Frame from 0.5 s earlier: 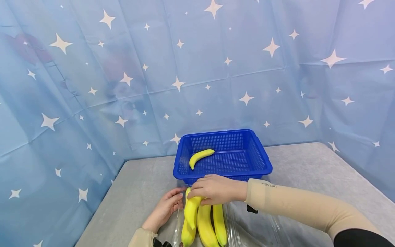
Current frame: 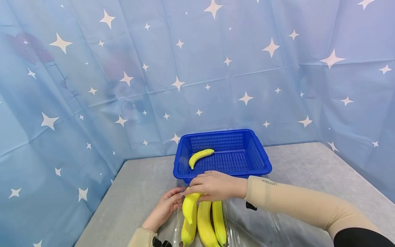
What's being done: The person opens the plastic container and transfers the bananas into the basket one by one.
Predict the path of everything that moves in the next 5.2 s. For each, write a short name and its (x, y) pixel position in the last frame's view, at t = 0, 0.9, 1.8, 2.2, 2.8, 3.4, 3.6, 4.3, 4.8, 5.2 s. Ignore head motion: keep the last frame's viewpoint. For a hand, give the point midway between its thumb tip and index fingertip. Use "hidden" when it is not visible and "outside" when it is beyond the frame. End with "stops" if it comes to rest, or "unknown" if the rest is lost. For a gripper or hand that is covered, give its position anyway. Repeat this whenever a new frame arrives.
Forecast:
yellow banana: (191, 200) (192, 182) (198, 159) (203, 149) (210, 143) (215, 138) (217, 136) (217, 138) (219, 139) (222, 142)
right hand: (196, 199) (196, 183) (201, 161) (206, 152) (212, 145) (218, 140) (220, 138) (220, 139) (223, 140) (226, 143)

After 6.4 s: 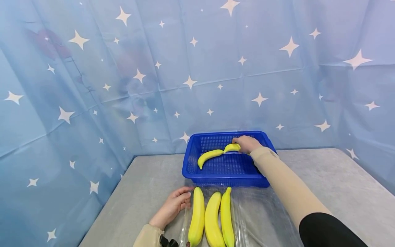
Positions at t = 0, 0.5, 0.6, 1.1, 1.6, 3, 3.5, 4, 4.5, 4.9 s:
yellow banana: (236, 148) (239, 150) (239, 150) (240, 152) (245, 154) stops
right hand: (241, 149) (244, 152) (245, 152) (247, 152) (247, 150) (213, 196) (214, 225) stops

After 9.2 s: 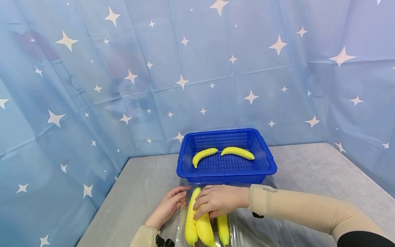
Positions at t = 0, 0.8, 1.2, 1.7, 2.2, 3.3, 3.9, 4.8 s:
yellow banana: (202, 219) (201, 217) (200, 215) (199, 212) (197, 205) (197, 183) (197, 172) (201, 156)
right hand: (206, 219) (204, 216) (204, 215) (203, 211) (201, 206) (202, 183) (203, 172) (206, 158)

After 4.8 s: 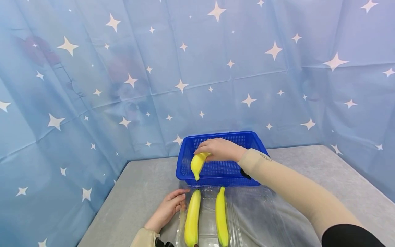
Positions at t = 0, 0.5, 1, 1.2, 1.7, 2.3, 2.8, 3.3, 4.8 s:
yellow banana: (200, 158) (201, 156) (200, 154) (201, 154) (202, 159) (200, 163) stops

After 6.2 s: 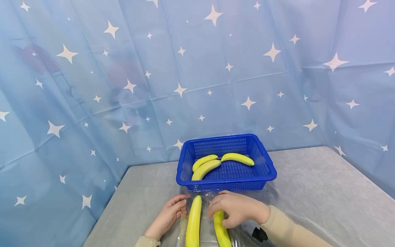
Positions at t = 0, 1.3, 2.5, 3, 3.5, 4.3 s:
yellow banana: (219, 223) (214, 231) (213, 233) (214, 233) (215, 234) (207, 230)
right hand: (220, 220) (219, 229) (218, 233) (218, 234) (219, 234) (212, 229)

